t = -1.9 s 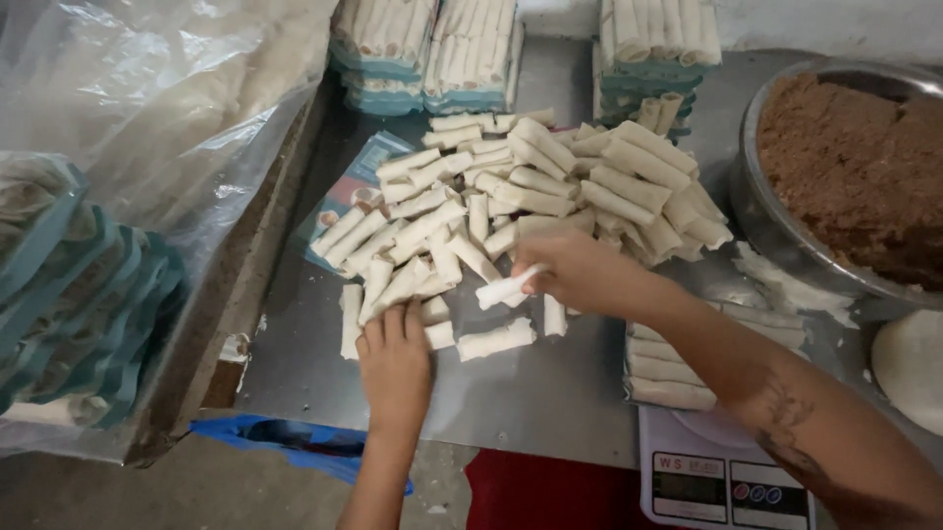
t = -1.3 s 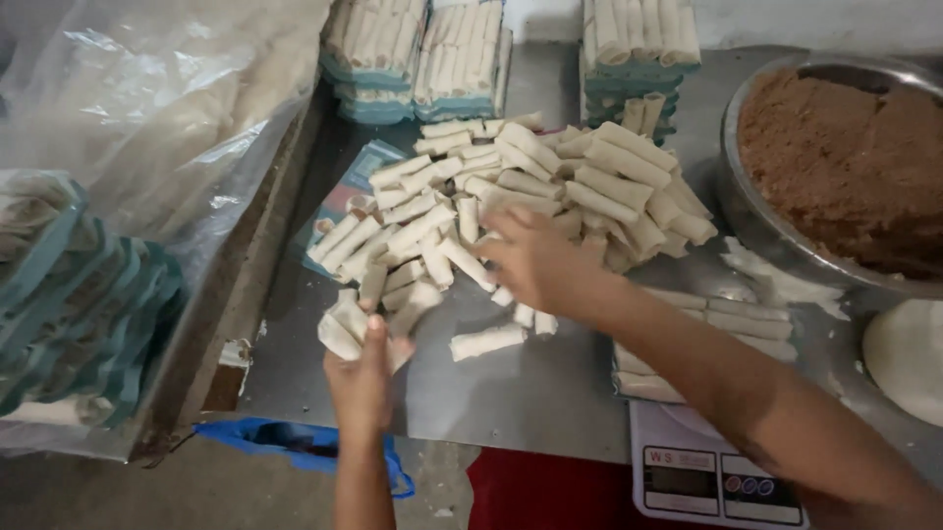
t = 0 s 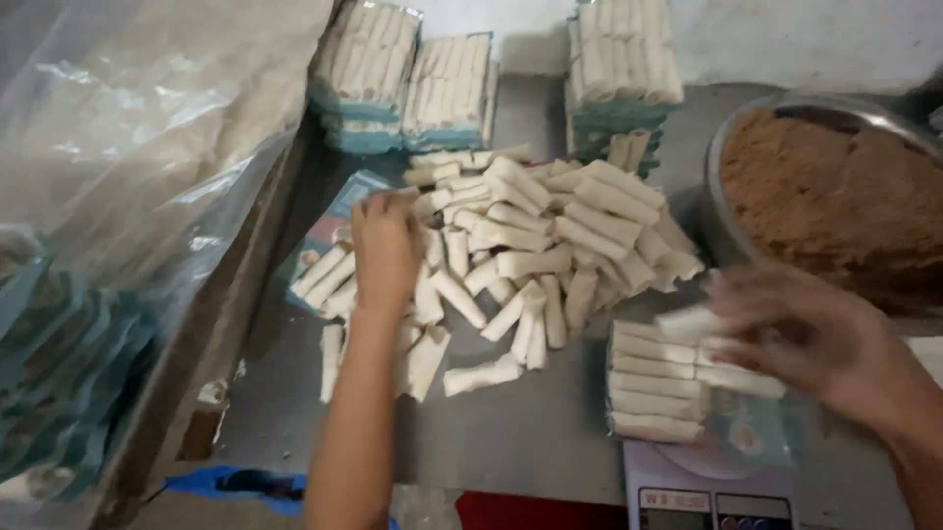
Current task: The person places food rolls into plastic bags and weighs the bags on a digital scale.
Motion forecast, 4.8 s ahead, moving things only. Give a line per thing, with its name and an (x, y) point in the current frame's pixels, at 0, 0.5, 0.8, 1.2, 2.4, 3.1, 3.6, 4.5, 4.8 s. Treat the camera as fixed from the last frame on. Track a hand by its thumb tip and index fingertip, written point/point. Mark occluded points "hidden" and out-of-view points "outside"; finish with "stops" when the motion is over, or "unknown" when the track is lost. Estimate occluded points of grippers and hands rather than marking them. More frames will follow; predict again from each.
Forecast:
white spring roll: (695, 319) (892, 458) (877, 456) (900, 473) (885, 434) (887, 433) (879, 440) (906, 446) (888, 449)
white spring roll: hidden hidden hidden hidden hidden (415, 180) (426, 239) (426, 239) hidden
left hand: (406, 227)/(419, 200) (398, 205)/(405, 200) (500, 206)/(535, 171) (443, 225)/(442, 198) (495, 220)/(509, 188) (423, 170)/(420, 188) (499, 206)/(505, 204) (477, 246)/(490, 233) (473, 232)/(476, 208)
right hand: (724, 351)/(718, 313) (895, 466)/(907, 437) (871, 474)/(876, 443) (888, 487)/(895, 460) (875, 442)/(884, 427) (875, 443)/(881, 430) (871, 450)/(877, 434) (897, 459)/(908, 445) (880, 455)/(883, 441)

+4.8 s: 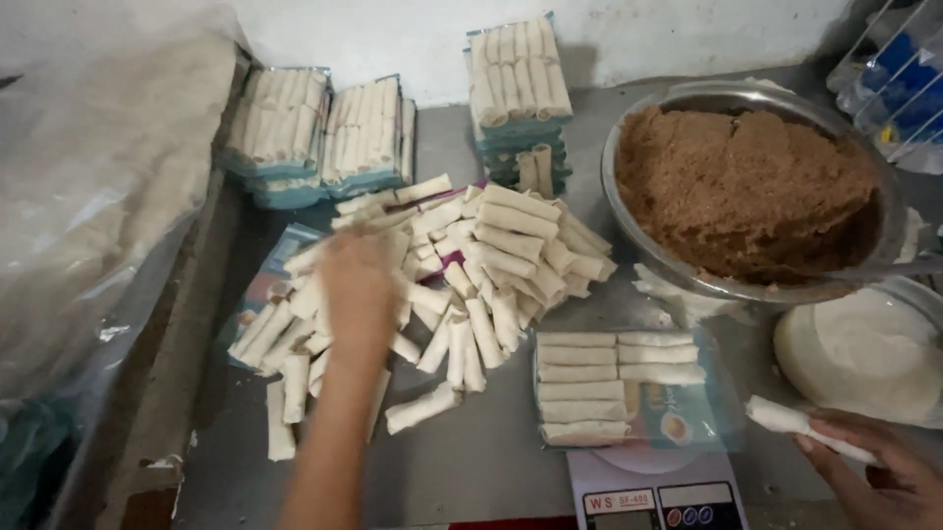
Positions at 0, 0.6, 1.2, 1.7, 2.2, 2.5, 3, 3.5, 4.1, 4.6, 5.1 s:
white spring roll: (807, 428) (807, 424) (809, 429) (780, 417) (720, 401) (661, 397) stops
handful of white spring rolls: (513, 225) (513, 225) (513, 225) (513, 225) (513, 225) (513, 225) (513, 225) (457, 188) (434, 206) stops
left hand: (388, 275)/(385, 252) (487, 345)/(449, 282) (469, 360)/(457, 322) (467, 375)/(465, 315) (594, 420)/(595, 369) (598, 424)/(596, 374) (488, 310)/(462, 272) (434, 326)/(393, 296) (482, 326)/(478, 311) (454, 298)/(453, 281) (283, 320)/(325, 308)
right hand: (805, 435)/(808, 419) (806, 433)/(813, 417) (806, 437)/(812, 427) (786, 433)/(782, 414) (745, 418)/(731, 389) (696, 421)/(696, 397) (553, 338)/(557, 258) (456, 240)/(460, 161) (537, 318)/(523, 284) (528, 294)/(528, 278) (512, 250)/(516, 237)

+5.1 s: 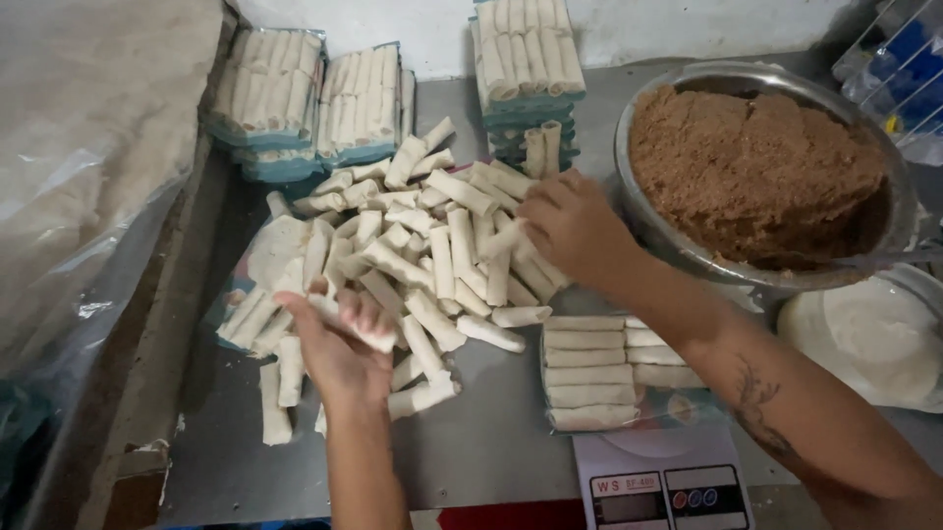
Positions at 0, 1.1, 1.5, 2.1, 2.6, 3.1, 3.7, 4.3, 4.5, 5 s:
white spring roll: (351, 322) (786, 411) (712, 397) (670, 401) stops
white spring roll: hidden hidden hidden hidden hidden (780, 422) (775, 411) (765, 410) (774, 413) hidden
left hand: (285, 297)/(328, 286) (587, 426)/(605, 372) (584, 430)/(608, 368) (581, 426)/(612, 371) (582, 412)/(608, 367) (859, 445)/(831, 328) (734, 396)/(747, 385) (729, 401)/(755, 390) (755, 395)/(754, 396) (745, 400)/(761, 392)
right hand: (525, 230)/(529, 216) (801, 424)/(793, 404) (752, 408)/(737, 385) (685, 420)/(692, 337) (702, 443)/(722, 297) (776, 455)/(763, 421) (789, 426)/(766, 398) (771, 420)/(748, 403) (764, 414)/(744, 406) (739, 414)/(722, 391)

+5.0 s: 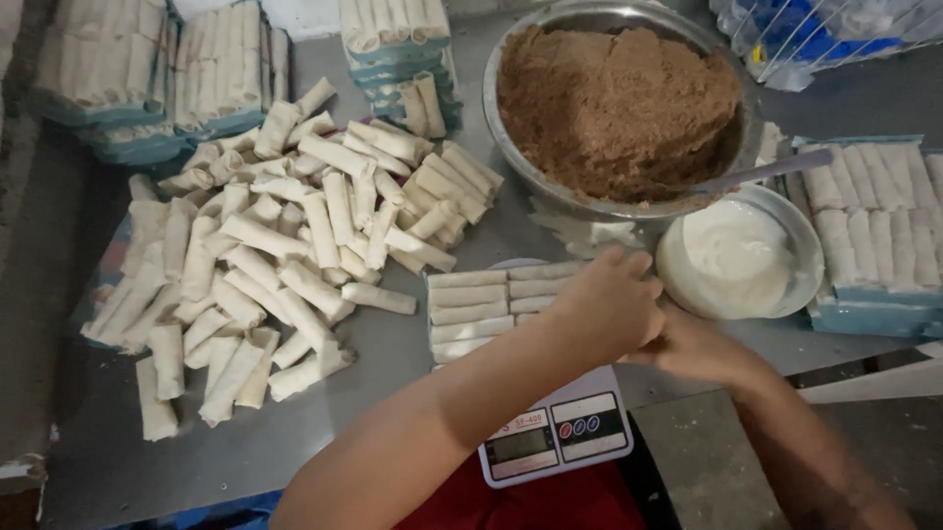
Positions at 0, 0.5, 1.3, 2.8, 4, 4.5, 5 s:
teal plastic bag of rolls: (511, 312) (514, 313) (514, 330) (532, 297) hidden outside hidden
left hand: (616, 333)/(630, 325) (604, 341)/(629, 324) (460, 263)/(462, 238) (529, 341)/(505, 286) (587, 341)/(571, 232) (415, 392)/(399, 352) (411, 381)/(406, 353)
right hand: (614, 348)/(602, 328) (612, 358)/(608, 332) (648, 347)/(632, 334) (584, 284)/(603, 261) unknown

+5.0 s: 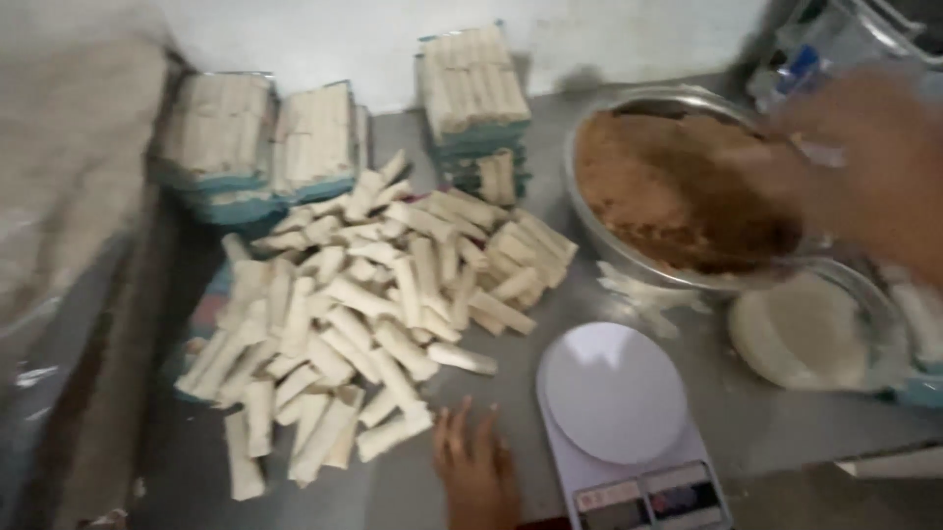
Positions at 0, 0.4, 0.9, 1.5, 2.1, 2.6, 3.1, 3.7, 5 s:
teal plastic bag of rolls: (315, 140) (315, 140) (459, 187) (601, 396) (601, 396) (601, 397) (601, 400) (599, 401) (616, 403)
left hand: (499, 442)/(493, 413) (464, 440)/(471, 424) (517, 450)/(514, 436) (530, 443)/(493, 398) (467, 493)/(450, 458) (612, 435)/(600, 388) (609, 444)/(599, 391) (605, 445)/(617, 397) (485, 280)/(477, 280)
right hand: (640, 157)/(613, 137) (335, 184)/(331, 171) (476, 76)/(470, 91) (703, 365)/(695, 338) (700, 394)/(696, 377) (683, 401)/(660, 384) (670, 378)/(660, 358) (657, 382)/(652, 360) (557, 278)/(552, 223)

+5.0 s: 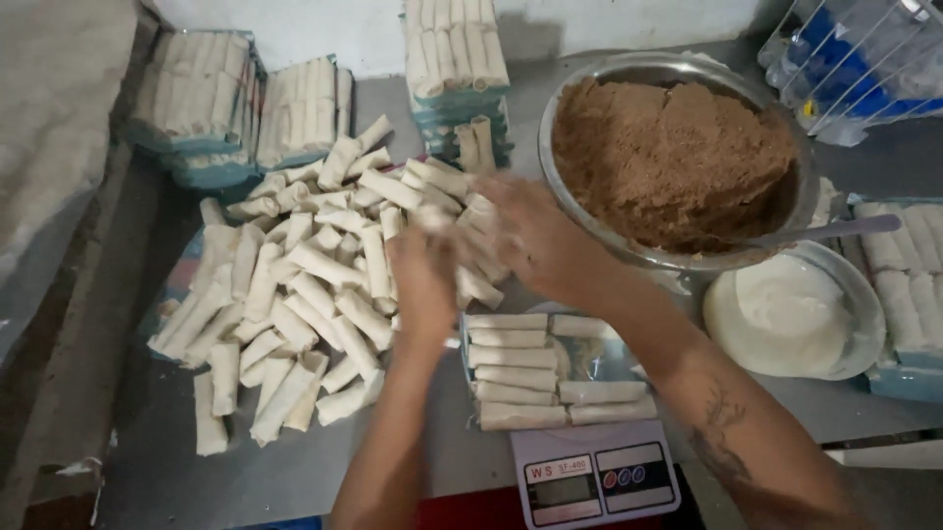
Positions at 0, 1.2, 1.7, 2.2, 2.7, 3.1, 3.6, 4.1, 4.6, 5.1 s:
white spring roll: hidden (626, 352) (587, 341) (603, 349) stops
white spring roll: hidden (644, 333) (642, 329) (640, 326) (679, 377) (647, 373) (604, 380) (608, 391) stops
left hand: (443, 246)/(435, 245) (474, 280)/(497, 274) (517, 329)/(516, 289) (567, 357)/(575, 323) (500, 372)/(502, 329) (513, 393)/(481, 343) (523, 395)/(490, 345) (523, 396)/(487, 345) (496, 323)/(502, 274) (461, 233)/(469, 203)
right hand: (493, 241)/(487, 184) (662, 359)/(647, 347) (613, 348)/(614, 339) (656, 354)/(662, 345) (706, 389)/(695, 364) (673, 386)/(661, 362) (633, 388)/(640, 366) (587, 385)/(579, 313) (608, 365)/(586, 309) (718, 381)/(700, 359)

